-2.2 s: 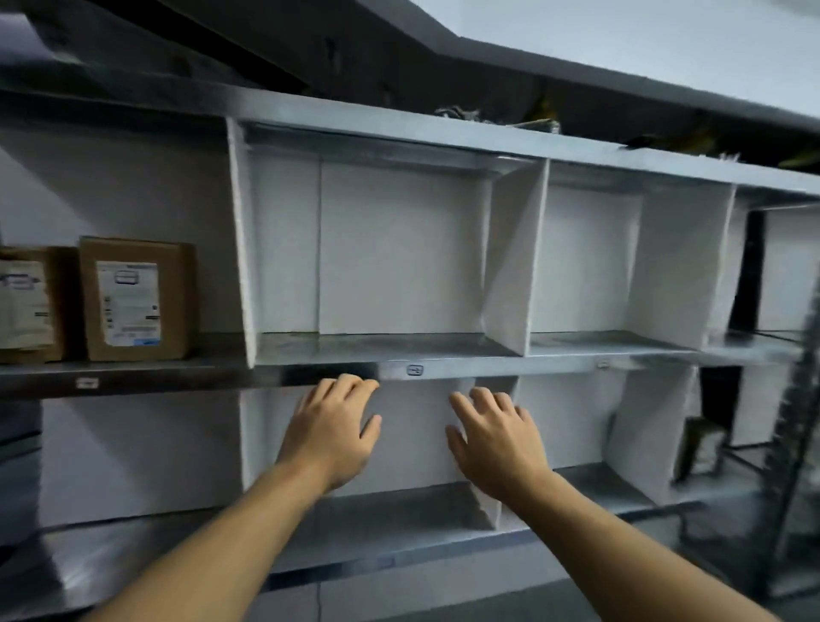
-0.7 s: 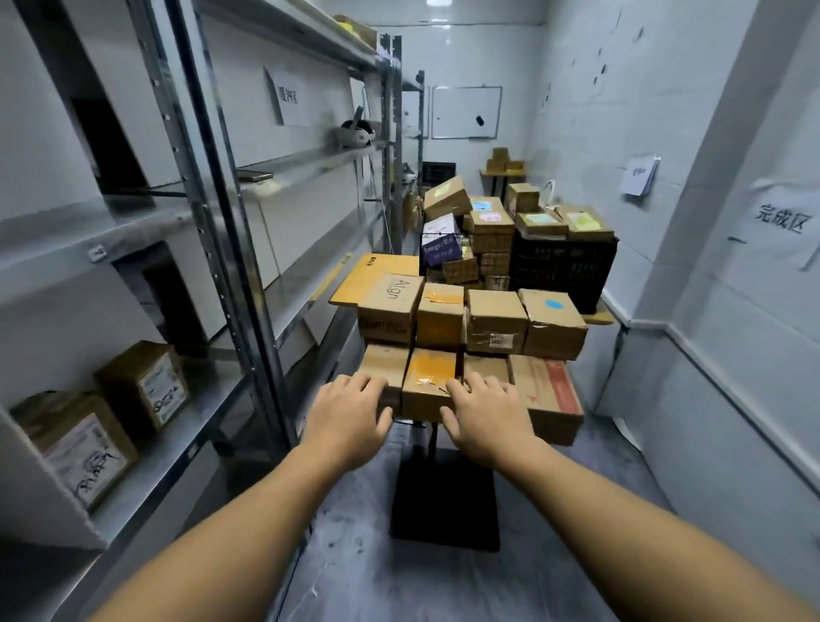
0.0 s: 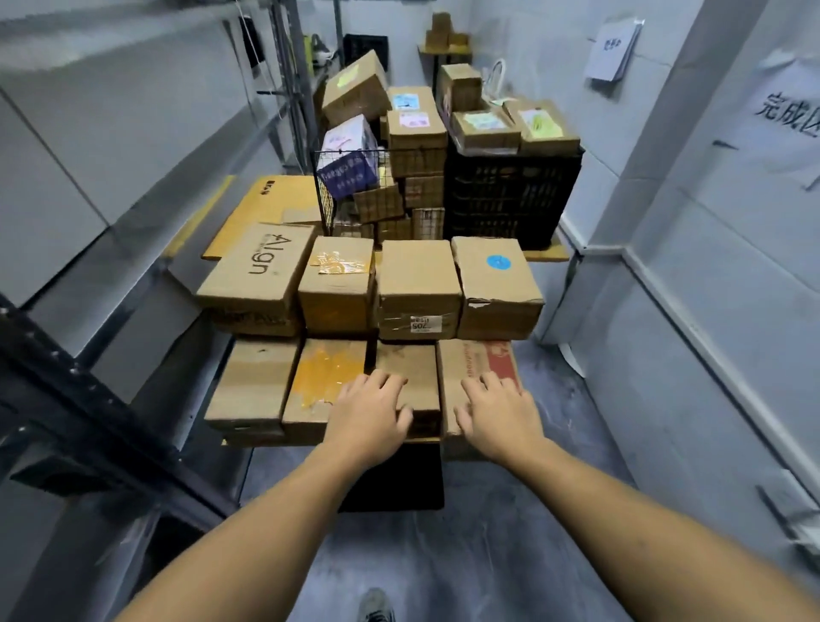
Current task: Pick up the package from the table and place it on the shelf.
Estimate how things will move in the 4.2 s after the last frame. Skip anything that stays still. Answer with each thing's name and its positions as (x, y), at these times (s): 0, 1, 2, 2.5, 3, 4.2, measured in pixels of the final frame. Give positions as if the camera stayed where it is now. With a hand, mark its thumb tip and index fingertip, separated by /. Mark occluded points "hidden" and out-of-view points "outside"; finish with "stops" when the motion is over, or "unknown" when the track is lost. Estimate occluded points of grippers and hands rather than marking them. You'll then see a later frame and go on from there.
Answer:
cardboard box with red Happy shopping print: (478, 382) (483, 406) (489, 357) (429, 308) (438, 250) (26, 385)
left hand: (413, 398)/(407, 370) (470, 414)/(457, 384) (464, 373)/(439, 349) (436, 341)/(395, 296) (384, 287)/(355, 240) (15, 497)/outside
right hand: (457, 406)/(467, 396) (500, 410)/(508, 383) (519, 381)/(526, 341) (481, 328)/(471, 297) (471, 278)/(487, 233) (117, 415)/(130, 278)

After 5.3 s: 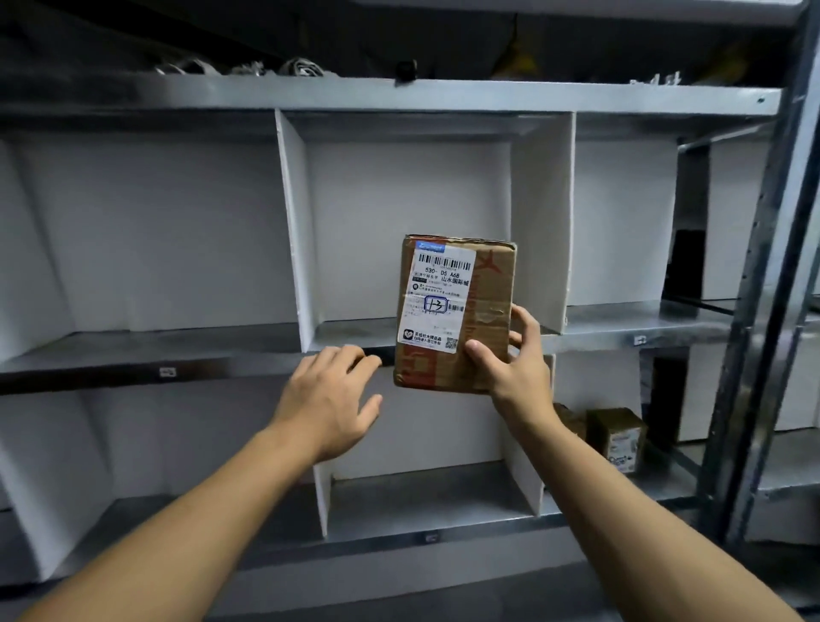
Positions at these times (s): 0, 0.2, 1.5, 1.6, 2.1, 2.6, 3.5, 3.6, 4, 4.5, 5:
cardboard box with red Happy shopping print: (455, 314) (425, 281) (361, 285) stops
left hand: (379, 395)/(374, 359) (358, 363)/(353, 331) (340, 347)/(335, 328) (344, 359)/(341, 339) (490, 484)/(490, 450) outside/(811, 581) outside outside outside outside outside
right hand: (468, 340)/(506, 304) (438, 303)/(470, 269) (395, 317)/(408, 295) (405, 339)/(412, 321) (573, 533)/(585, 512) outside outside outside outside outside outside

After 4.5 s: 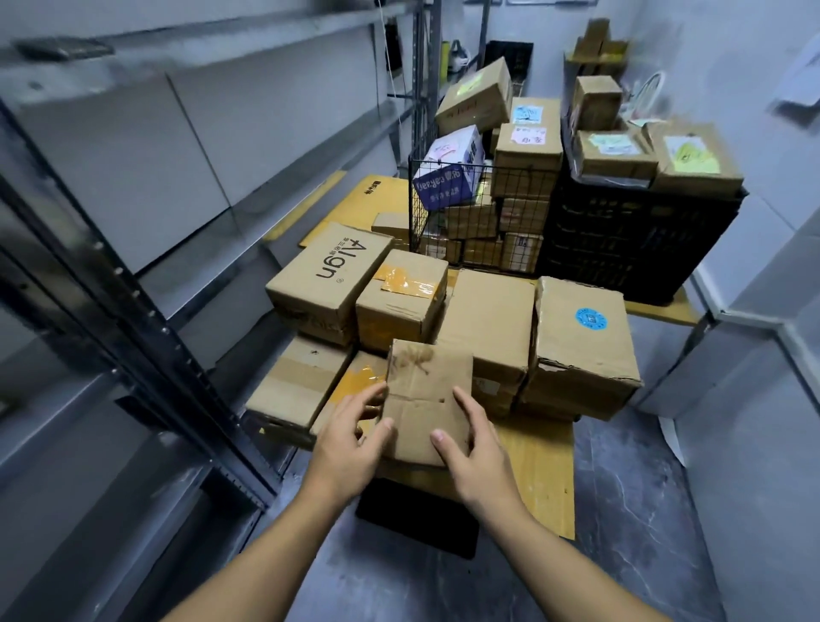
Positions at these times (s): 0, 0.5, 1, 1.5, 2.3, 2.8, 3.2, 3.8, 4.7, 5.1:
small stained cardboard box: (427, 403) (354, 351) (193, 287) outside hidden hidden hidden hidden hidden hidden
left hand: (389, 419)/(387, 382) (295, 363)/(296, 342) (142, 334)/(115, 297) outside unknown
right hand: (436, 430)/(454, 386) (368, 373)/(385, 325) (232, 315)/(217, 271) outside unknown

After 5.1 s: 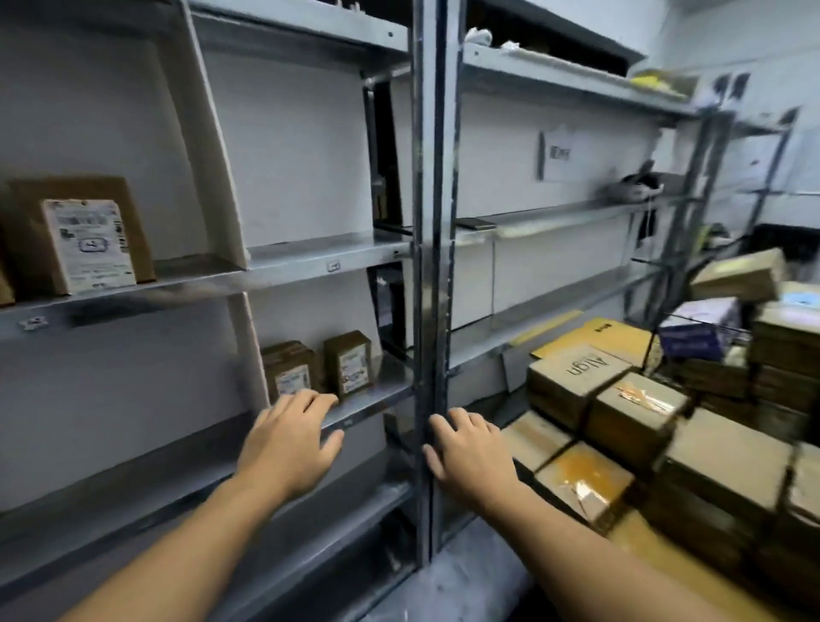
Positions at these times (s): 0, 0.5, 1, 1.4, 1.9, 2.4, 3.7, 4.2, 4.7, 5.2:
cardboard box with orange tape: (584, 485) (584, 485) (584, 485) (594, 489) (593, 500) (602, 449) (475, 320) (406, 319) (296, 333) (232, 330)
left hand: (342, 423)/(337, 390) (536, 439)/(531, 415) (556, 466)/(551, 448) (571, 491)/(566, 469) (578, 507)/(569, 481) (581, 466)/(575, 439) (457, 351)/(440, 327) (379, 352)/(364, 328) (273, 373)/(249, 334) (216, 384)/(187, 341)
right hand: (423, 446)/(432, 424) (572, 465)/(578, 449) (570, 498)/(570, 479) (587, 525)/(582, 504) (603, 513)/(615, 496) (613, 464)/(626, 442) (482, 341)/(493, 310) (430, 336)/(432, 313) (349, 345)/(345, 315) (253, 355)/(286, 299)

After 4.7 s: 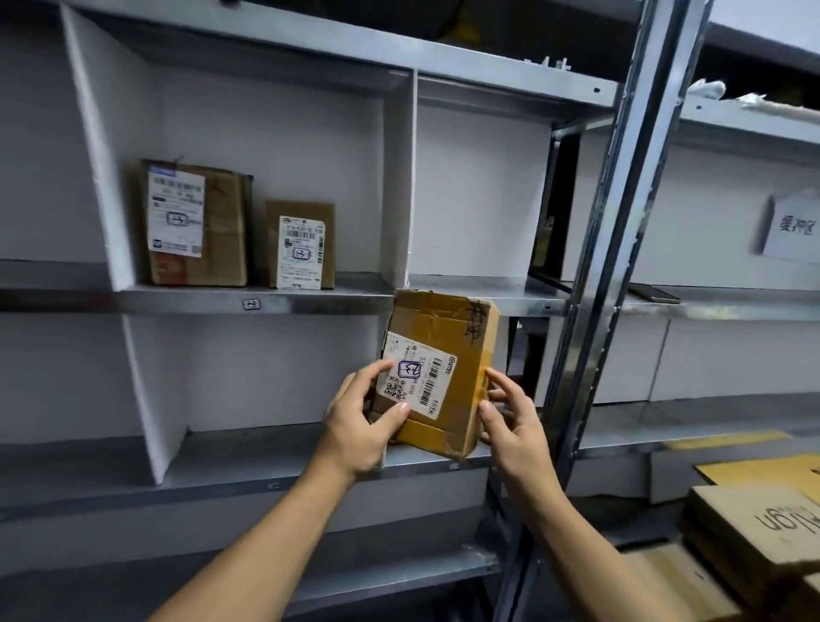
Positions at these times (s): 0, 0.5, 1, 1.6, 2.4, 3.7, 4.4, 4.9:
cardboard box with orange tape: (436, 373) (385, 356) (380, 344) (263, 368) (182, 412) (206, 415) stops
left hand: (405, 404)/(395, 362) (358, 398)/(347, 354) (328, 378)/(325, 337) (170, 427)/(167, 393) (83, 471)/(89, 439) (163, 446)/(166, 430) (177, 448)/(183, 426) (280, 481)/(290, 453)
right hand: (481, 398)/(486, 367) (395, 383)/(436, 339) (387, 364)/(433, 327) (278, 389)/(313, 345) (202, 425)/(236, 391) (217, 448)/(243, 415) (242, 449)/(257, 435) (345, 537)/(366, 523)

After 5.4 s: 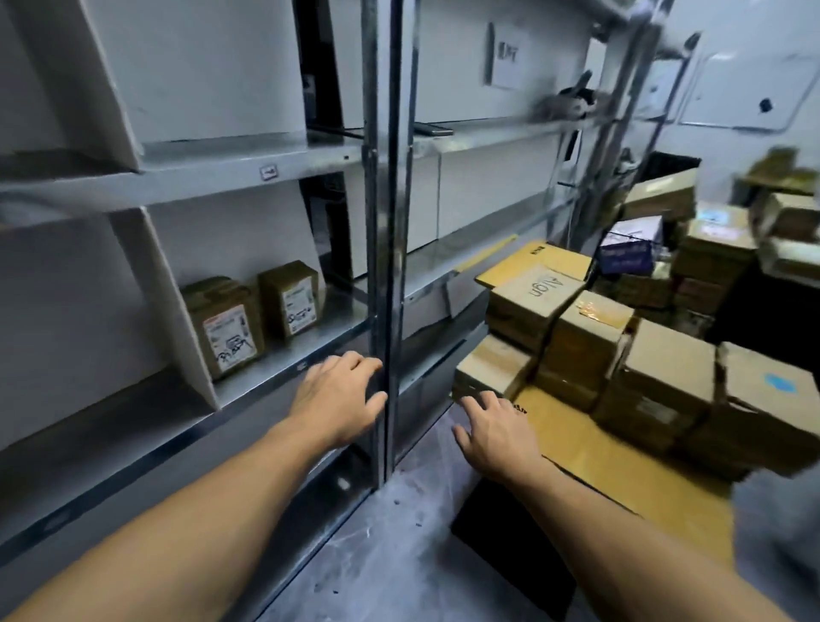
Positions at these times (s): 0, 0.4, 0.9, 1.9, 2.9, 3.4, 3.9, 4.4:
plain cardboard box with clear tape: (492, 371) (492, 371) (492, 371) (480, 352) (403, 280) (319, 315) (141, 411) outside
left hand: (386, 389)/(381, 358) (460, 351)/(455, 330) (467, 367)/(463, 351) (462, 355)/(459, 334) (405, 299)/(391, 275) (288, 353)/(268, 324) (104, 490)/(52, 455) outside
right hand: (452, 424)/(461, 402) (495, 379)/(502, 369) (492, 394)/(492, 377) (490, 360)/(500, 345) (434, 285)/(431, 268) (355, 330)/(356, 305) (216, 417)/(195, 380) (9, 516)/(47, 416)

